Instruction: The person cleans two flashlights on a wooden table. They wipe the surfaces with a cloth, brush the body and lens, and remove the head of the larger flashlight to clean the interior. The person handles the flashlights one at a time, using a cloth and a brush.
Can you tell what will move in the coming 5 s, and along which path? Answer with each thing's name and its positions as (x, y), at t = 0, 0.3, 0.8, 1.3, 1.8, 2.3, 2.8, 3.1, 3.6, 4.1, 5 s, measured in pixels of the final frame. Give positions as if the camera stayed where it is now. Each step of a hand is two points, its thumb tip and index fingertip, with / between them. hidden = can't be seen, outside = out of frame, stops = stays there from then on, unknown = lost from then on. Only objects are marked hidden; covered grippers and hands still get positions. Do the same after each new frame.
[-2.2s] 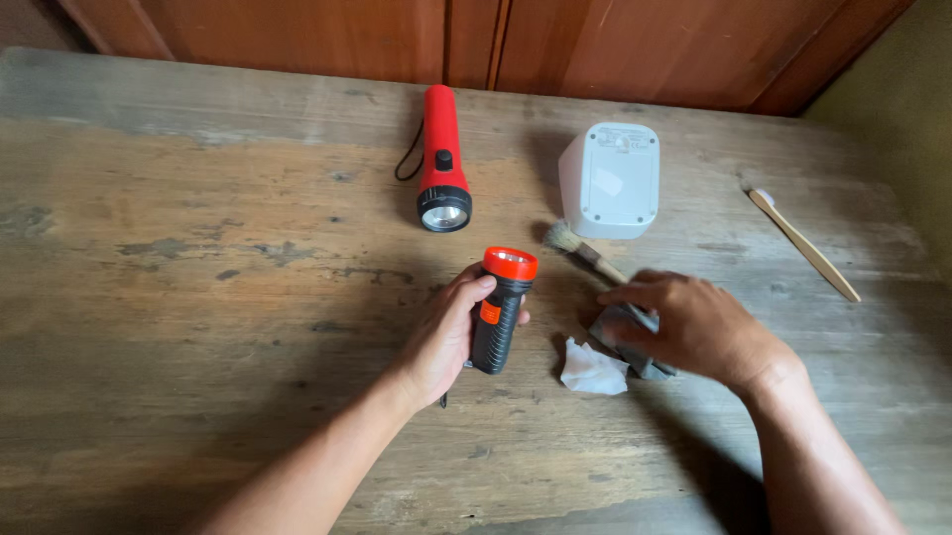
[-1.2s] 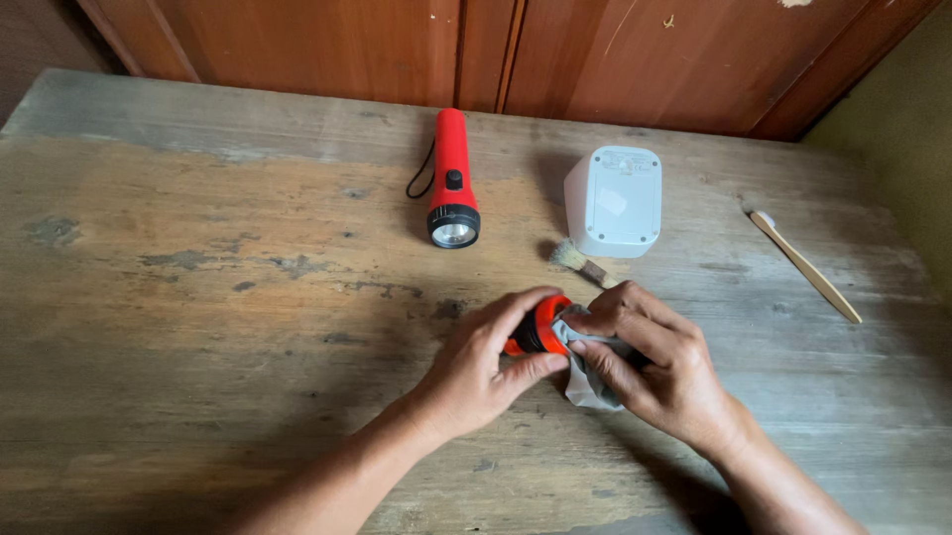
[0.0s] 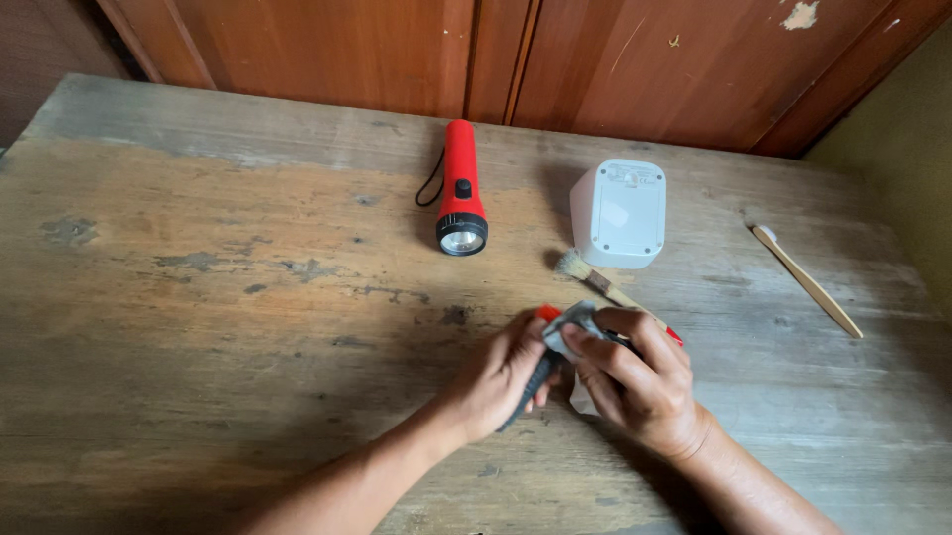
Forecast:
small black and orange flashlight: (538, 364) (550, 378) (541, 344) (535, 319) (537, 329) (552, 321) (554, 328) (551, 327) (550, 331) (546, 320) (550, 328)
grey cloth: (574, 330) (579, 354) (605, 345) (607, 347) (583, 331) (615, 312) (605, 289) (601, 295) (599, 294) (557, 323) (614, 306)
left hand: (531, 319)/(572, 331) (572, 405)/(556, 351) (582, 387)/(550, 319) (569, 347)/(545, 293) (569, 364)/(553, 297) (554, 358)/(520, 307) (552, 337)/(557, 307) (526, 329)/(544, 312) (522, 335)/(545, 315) (514, 319)/(538, 323) (537, 322)/(554, 331)
right hand: (576, 349)/(579, 330) (574, 366)/(563, 345) (586, 355)/(587, 336) (604, 326)/(604, 318) (580, 349)/(588, 332) (613, 307)/(616, 290) (603, 310)/(604, 292) (603, 312)/(590, 289) (595, 305)/(595, 285) (563, 356)/(556, 334) (622, 305)/(622, 288)

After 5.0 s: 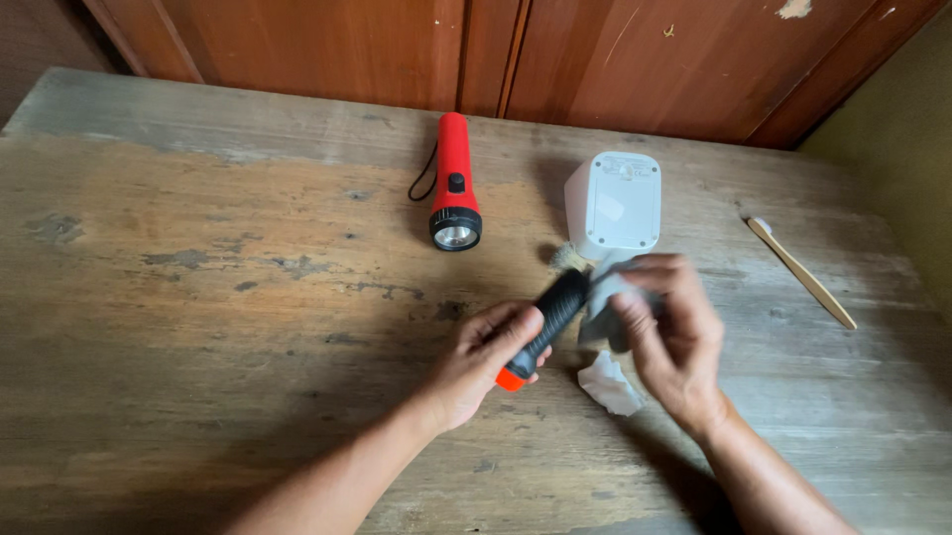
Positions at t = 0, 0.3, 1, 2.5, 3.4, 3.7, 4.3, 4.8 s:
small black and orange flashlight: (544, 324) (565, 350) (558, 251) (564, 211) stops
large red flashlight: (454, 175) (454, 175) (454, 175) (468, 175) (497, 262) (527, 324) (536, 320) (539, 339)
grey cloth: (610, 302) (602, 318) (566, 336) (595, 321) (532, 347) (544, 315) (519, 372) (548, 341)
black flashlight head with lens: (455, 229) (455, 229) (455, 229) (462, 230) (487, 344) (504, 416) (497, 423) (496, 434)
left hand: (532, 318)/(550, 327) (568, 362)/(569, 343) (534, 249)/(545, 254) (456, 157)/(450, 148) (481, 289)/(495, 285) (491, 333)/(517, 338) (503, 327)/(530, 341) (527, 362)/(530, 354)
right hand: (618, 300)/(618, 283) (620, 290)/(596, 289) (571, 308)/(576, 301) (598, 306)/(592, 281) (551, 360)/(542, 326) (554, 320)/(546, 293) (530, 399)/(512, 370) (551, 371)/(540, 340)

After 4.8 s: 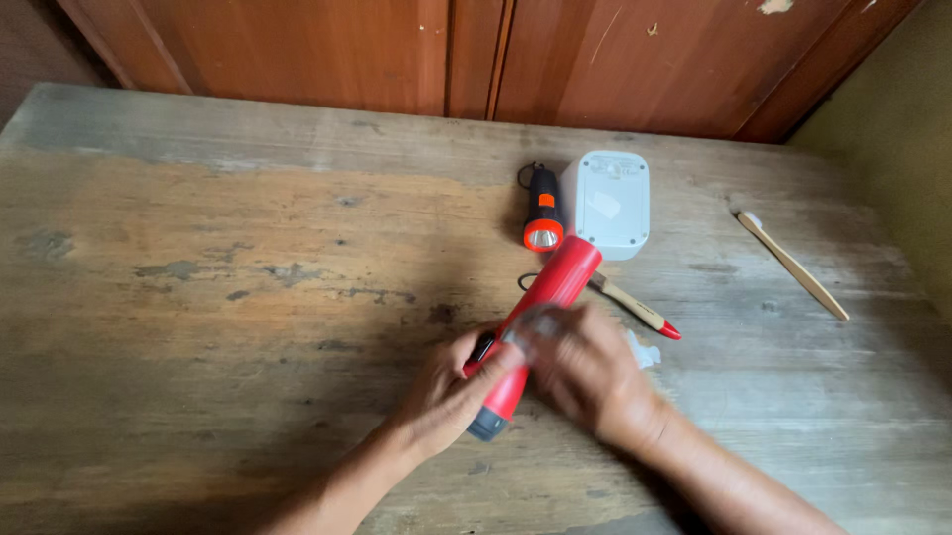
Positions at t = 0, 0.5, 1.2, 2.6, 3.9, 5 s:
large red flashlight: (525, 330) (525, 335) (559, 358) (541, 338) (532, 354) (530, 357)
grey cloth: (535, 333) (579, 282) (647, 293) (563, 307) (554, 335) (547, 361)
left hand: (515, 354)/(519, 347) (527, 382)/(510, 319) (536, 400)/(548, 381) (513, 345)/(545, 367) stops
right hand: (540, 362)/(528, 331) (570, 300)/(563, 268) (662, 258)/(621, 264) (561, 330)/(552, 298) (554, 360)/(544, 335) (557, 389)/(551, 366)

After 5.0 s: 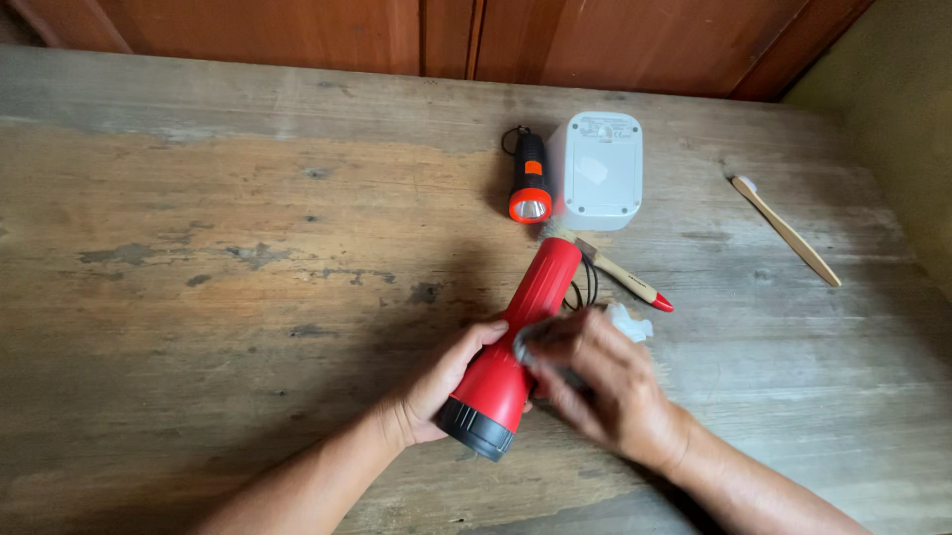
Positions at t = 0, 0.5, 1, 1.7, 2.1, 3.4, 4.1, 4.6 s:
large red flashlight: (516, 340) (514, 345) (509, 356) (500, 316) (478, 297) (460, 280) (461, 313) (453, 310)
grey cloth: (534, 345) (527, 344) (565, 302) (533, 316) (513, 366) (554, 319) (547, 307) (583, 306)
black flashlight head with lens: (474, 429) (466, 442) (459, 453) (495, 428) (485, 411) (549, 348) (547, 354) (542, 321)
left hand: (500, 322)/(533, 347) (496, 318)/(531, 353) (500, 321)/(536, 358) (484, 267)/(534, 289) (449, 250)/(495, 249) (441, 258)/(453, 243) (486, 351)/(493, 288) (481, 314)/(476, 283)
right hand: (545, 373)/(539, 351) (528, 379)/(526, 353) (572, 308)/(567, 289) (543, 349)/(529, 325) (523, 403)/(506, 378) (511, 367)/(521, 291) (533, 383)/(530, 317) (550, 333)/(557, 291)

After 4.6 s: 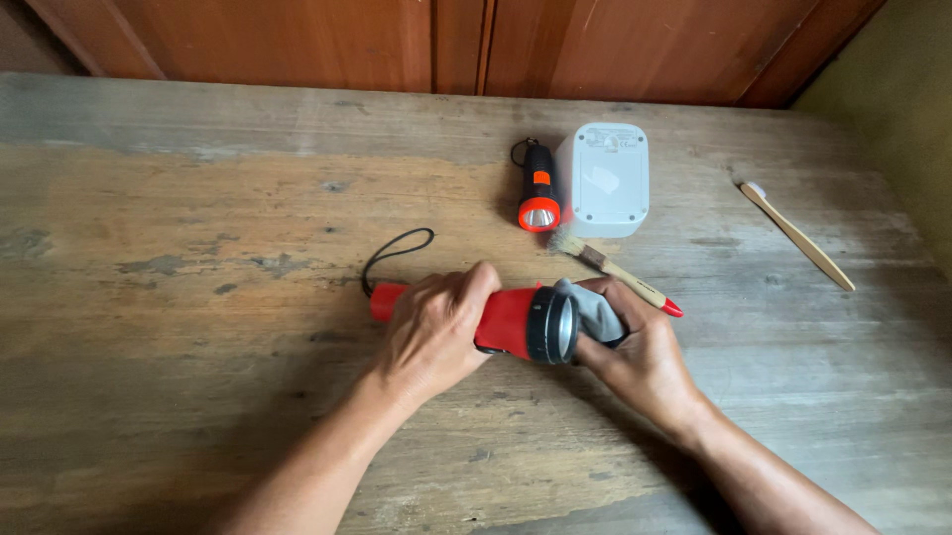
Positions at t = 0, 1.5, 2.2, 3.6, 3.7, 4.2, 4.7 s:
grey cloth: (592, 311) (603, 349) (594, 360) (588, 382) stops
black flashlight head with lens: (553, 325) (549, 329) (562, 350) (570, 329) (570, 327) (564, 323) (551, 333)
left hand: (495, 318)/(489, 289) (475, 325)/(498, 289) (482, 312)/(517, 292) (475, 318)/(509, 289) (473, 315)/(509, 288) (470, 317)/(508, 280) (465, 330)/(498, 286)
right hand: (561, 337)/(567, 297) (571, 351)/(576, 339) (576, 308)/(569, 309) (557, 337)/(558, 273) (561, 340)/(560, 294) (556, 333)/(561, 274) (546, 379)/(549, 295)

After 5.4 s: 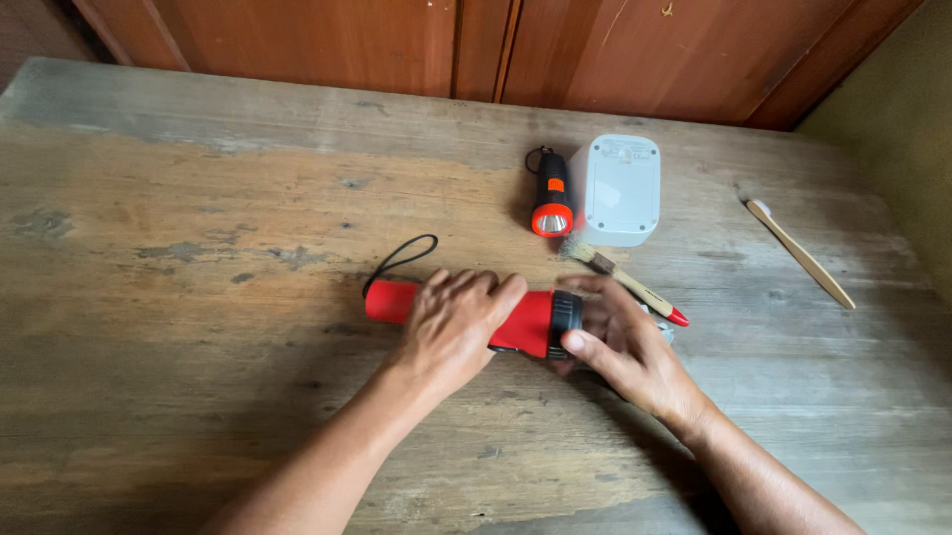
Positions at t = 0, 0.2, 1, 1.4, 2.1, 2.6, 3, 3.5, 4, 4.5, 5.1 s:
large red flashlight: (466, 315) (469, 316) (464, 320) (468, 318) (441, 317) (447, 312) (442, 310) (444, 311) (448, 314) (485, 293) (433, 292)
black flashlight head with lens: (565, 324) (568, 324) (561, 332) (567, 330) (575, 330) (587, 293) (579, 293) (570, 279) (563, 268) stops
left hand: (473, 317)/(509, 284) (477, 330)/(512, 291) (468, 331)/(508, 291) (470, 338)/(516, 286) (449, 338)/(493, 287) (476, 333)/(491, 275) (470, 322)/(481, 277) (471, 326)/(484, 285) (466, 326)/(490, 285) (498, 297)/(529, 274) (442, 298)/(483, 264)
right hand: (566, 340)/(560, 287) (556, 356)/(555, 298) (557, 379)/(565, 297) (557, 371)/(564, 298) (566, 373)/(574, 300) (584, 329)/(592, 261) (568, 329)/(586, 266) (568, 323)/(588, 251) (588, 295)/(586, 270) (596, 291)/(550, 313) (583, 318)/(568, 293)

